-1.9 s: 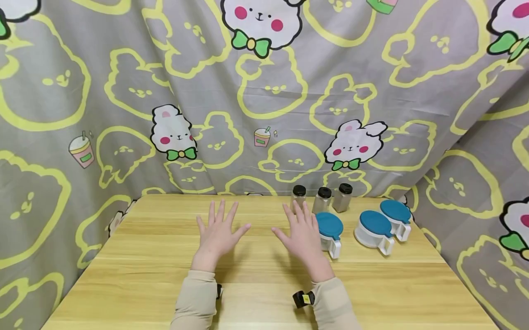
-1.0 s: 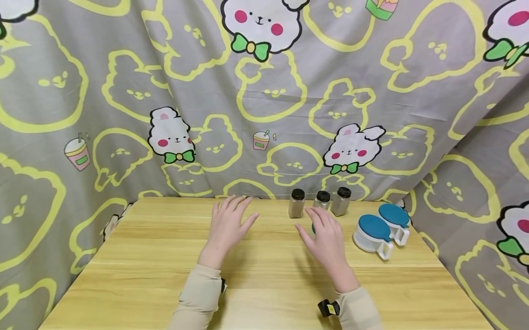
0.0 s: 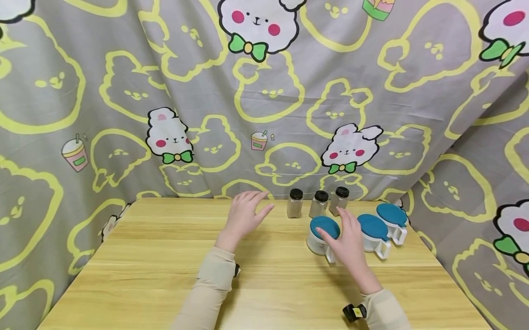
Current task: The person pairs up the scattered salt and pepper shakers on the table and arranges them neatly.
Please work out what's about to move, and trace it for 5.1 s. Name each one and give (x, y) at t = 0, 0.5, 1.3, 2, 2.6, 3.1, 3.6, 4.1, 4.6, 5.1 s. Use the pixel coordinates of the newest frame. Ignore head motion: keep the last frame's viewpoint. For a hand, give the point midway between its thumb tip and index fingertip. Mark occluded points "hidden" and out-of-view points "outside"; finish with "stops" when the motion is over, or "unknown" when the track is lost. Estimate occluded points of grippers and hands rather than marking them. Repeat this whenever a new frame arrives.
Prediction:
left hand: (271, 200) (280, 194) (285, 188) (286, 192) (292, 195) (296, 198) stops

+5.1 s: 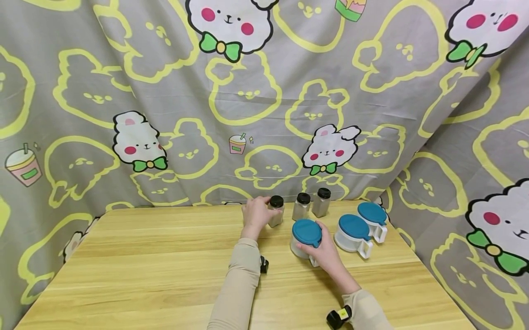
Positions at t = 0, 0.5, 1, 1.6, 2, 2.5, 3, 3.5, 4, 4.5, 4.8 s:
clear shaker with black cap: (276, 211) (277, 211) (278, 210) (279, 211) (275, 211) (270, 215) (265, 219) (258, 223) (253, 226) (244, 228) (238, 229)
white seasoning pot with blue lid: (306, 239) (306, 239) (308, 237) (308, 236) (307, 237) (304, 238) (302, 239) (298, 240) (294, 239) (288, 238) (282, 239)
left hand: (278, 206) (278, 204) (280, 204) (281, 206) (277, 206) (271, 210) (266, 214) (259, 218) (255, 220) (245, 223) (239, 225)
right hand: (309, 233) (309, 233) (311, 230) (311, 230) (309, 231) (308, 231) (305, 232) (300, 233) (295, 232) (287, 232) (282, 233)

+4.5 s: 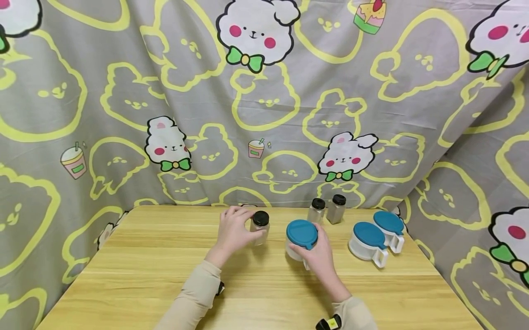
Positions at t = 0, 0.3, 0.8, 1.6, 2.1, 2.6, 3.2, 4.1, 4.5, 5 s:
clear shaker with black cap: (260, 227) (255, 227) (246, 229) (236, 231) (228, 231) (219, 230) (209, 229) (197, 225) (190, 225) (182, 224)
white seasoning pot with blue lid: (302, 240) (296, 240) (289, 239) (275, 238) (267, 236) (261, 235) (253, 233) (240, 229) (233, 227) (226, 229)
left hand: (261, 223) (255, 224) (246, 226) (235, 228) (227, 229) (218, 228) (208, 226) (194, 222) (186, 220) (178, 220)
right hand: (302, 235) (296, 235) (289, 234) (274, 232) (266, 230) (261, 229) (252, 228) (239, 223) (232, 221) (225, 222)

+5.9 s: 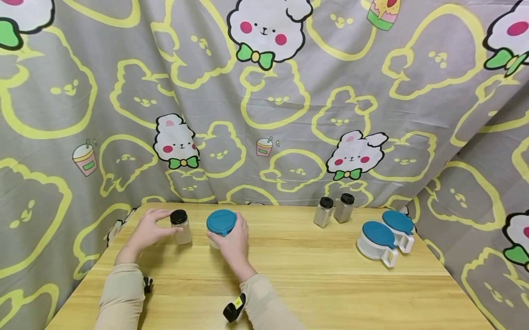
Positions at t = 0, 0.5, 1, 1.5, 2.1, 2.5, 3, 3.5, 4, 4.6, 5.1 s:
clear shaker with black cap: (181, 226) (176, 228) (173, 230) (172, 231) stops
white seasoning pot with blue lid: (222, 229) (217, 229) (212, 230) (210, 231) (206, 232) (203, 234) (201, 234) (198, 235) stops
left hand: (175, 221) (170, 223) (167, 225) (167, 227) (167, 229) (164, 228) (162, 227) stops
right hand: (220, 223) (215, 222) (210, 224) (208, 225) (204, 226) (201, 227) (198, 227) stops

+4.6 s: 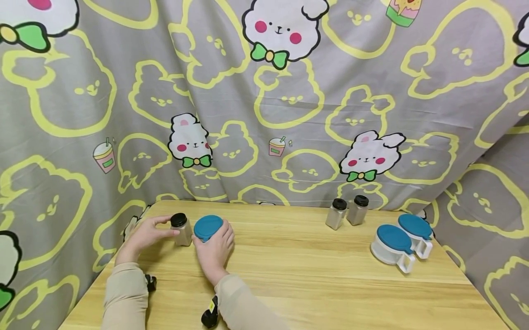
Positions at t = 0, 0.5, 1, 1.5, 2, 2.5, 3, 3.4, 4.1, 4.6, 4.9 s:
left hand: (174, 225) (174, 224) (174, 224) (173, 219) (167, 210) (168, 207) (174, 209) (184, 210) (204, 213) (216, 215) (224, 212)
right hand: (207, 227) (207, 228) (207, 228) (203, 227) (206, 225) (213, 221) (224, 218) (229, 220) (247, 227) (260, 231) (268, 232)

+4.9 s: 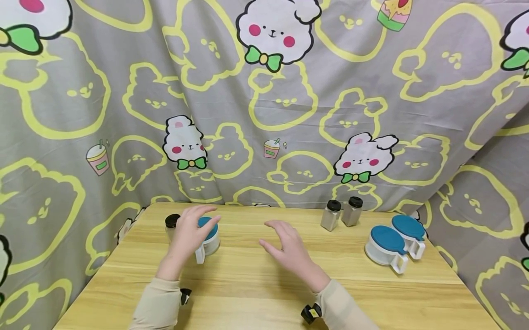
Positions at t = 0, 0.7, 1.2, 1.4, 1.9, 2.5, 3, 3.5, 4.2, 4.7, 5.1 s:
left hand: (218, 214) (236, 211) (249, 207) (254, 205) (270, 200) (288, 200) (303, 200) (310, 201) (319, 202) (323, 204) (326, 207)
right hand: (262, 234) (283, 236) (305, 230) (315, 226) (337, 222) (366, 224) (381, 227) (391, 231) (394, 241) stops

